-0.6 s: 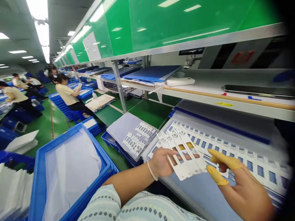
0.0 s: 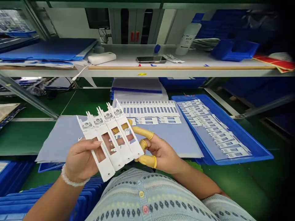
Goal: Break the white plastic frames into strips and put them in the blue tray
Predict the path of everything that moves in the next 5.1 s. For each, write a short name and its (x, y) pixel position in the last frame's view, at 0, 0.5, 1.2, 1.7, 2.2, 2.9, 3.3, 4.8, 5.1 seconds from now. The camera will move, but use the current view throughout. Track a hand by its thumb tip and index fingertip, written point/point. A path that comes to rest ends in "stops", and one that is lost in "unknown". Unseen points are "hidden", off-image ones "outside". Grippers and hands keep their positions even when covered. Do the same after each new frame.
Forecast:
white plastic frame pair: (124, 134) (124, 139) (121, 144) (136, 135) (134, 138) (134, 137) (132, 135) stops
white plastic frame pair: (99, 147) (100, 148) (100, 149) (106, 142) (102, 145) (103, 145) (109, 140) hidden hidden
right hand: (140, 162)/(131, 130) (143, 177)/(134, 136) (133, 177)/(124, 159) (135, 155)/(132, 145) (136, 153)/(134, 144) (136, 153)/(133, 145) (126, 159)/(124, 156) unknown

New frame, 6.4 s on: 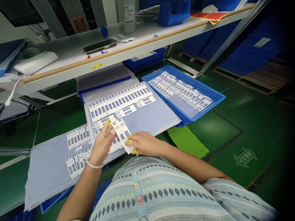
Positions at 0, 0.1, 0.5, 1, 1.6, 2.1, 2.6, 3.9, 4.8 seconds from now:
white plastic frame pair: (122, 133) (126, 131) stops
white plastic frame pair: hidden hidden hidden hidden hidden (165, 90) (163, 91) (151, 99) (153, 96)
white plastic frame pair: hidden hidden hidden hidden hidden (167, 95) (165, 96) (152, 109) (140, 113)
left hand: (114, 130)/(110, 120) (108, 134)/(104, 123) (121, 147)/(118, 135) (126, 145)/(124, 135) (130, 140)/(132, 128) (158, 123)/(160, 109) (165, 122)/(164, 108) (164, 100)/(158, 98) (141, 106)/(151, 98)
right hand: (133, 149)/(128, 144) (136, 146)/(130, 140) (135, 142)/(130, 137) (135, 140)/(131, 137) (148, 123)/(145, 122) (171, 95)/(166, 90) (170, 94)/(164, 91) (161, 111)/(153, 98) (174, 113)/(152, 93)

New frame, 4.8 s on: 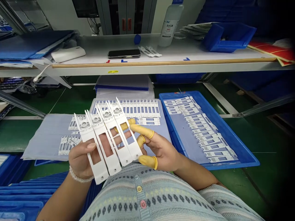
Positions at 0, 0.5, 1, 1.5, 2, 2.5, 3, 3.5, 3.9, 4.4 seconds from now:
white plastic frame pair: (122, 133) (119, 136) (116, 134) (125, 140) (125, 140) (125, 139) hidden hidden hidden hidden
white plastic frame pair: (97, 146) (96, 144) (96, 143) (96, 142) (109, 154) (108, 153) (106, 132) (111, 127) (110, 126) (109, 125)
right hand: (141, 161)/(131, 127) (143, 178)/(132, 129) (120, 158)/(116, 147) (126, 156)/(125, 147) (124, 157)/(123, 147) (124, 156)/(122, 147) (114, 155)/(121, 157) (118, 159)/(126, 155) (120, 158)/(125, 153) (118, 154)/(114, 144)

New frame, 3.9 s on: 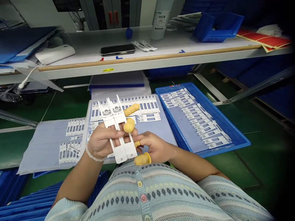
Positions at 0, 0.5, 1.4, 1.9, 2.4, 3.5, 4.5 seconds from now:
white plastic frame pair: (118, 130) (116, 129) (138, 136) (137, 138) (138, 138) (144, 135) (144, 135)
left hand: (124, 134)/(132, 112) (129, 134)/(134, 118) (127, 148)/(126, 134) (129, 153)/(129, 145) (133, 151)/(132, 146) (147, 150)/(148, 143) (156, 147)/(151, 139)
right hand: (134, 163)/(136, 156) (130, 159)/(125, 149) (141, 151)/(138, 146) (141, 153)/(135, 145) (141, 153)/(137, 146) (173, 105)/(170, 100) (173, 103)/(171, 100)

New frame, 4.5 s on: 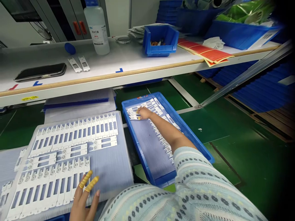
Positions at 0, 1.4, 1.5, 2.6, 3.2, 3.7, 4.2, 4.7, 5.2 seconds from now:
white plastic frame pair: (135, 112) (37, 220) outside outside outside (61, 193) (96, 170) (94, 172) (88, 176)
single white plastic frame: (136, 117) outside outside outside outside (38, 210) (59, 200) (47, 198) outside
left hand: (97, 191)/(96, 177) outside/(52, 178) outside/(49, 180) outside/(29, 207) outside/(32, 210) (42, 211)/(68, 173) (69, 188)/(73, 179) (55, 189)/(67, 179) outside/(54, 189)
right hand: (139, 118)/(138, 114) outside outside unknown

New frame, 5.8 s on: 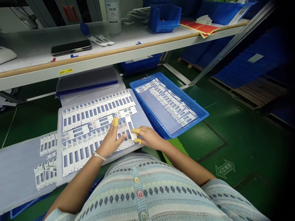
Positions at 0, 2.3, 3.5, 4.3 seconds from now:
white plastic frame pair: (142, 88) (143, 106) (138, 130) (135, 131)
left hand: (125, 133)/(120, 119) (142, 115)/(137, 108) (132, 132)/(124, 122) (129, 134)/(123, 124)
right hand: (134, 142)/(131, 133) (138, 119)/(137, 115) (193, 117)/(188, 117) (189, 117)/(186, 117)

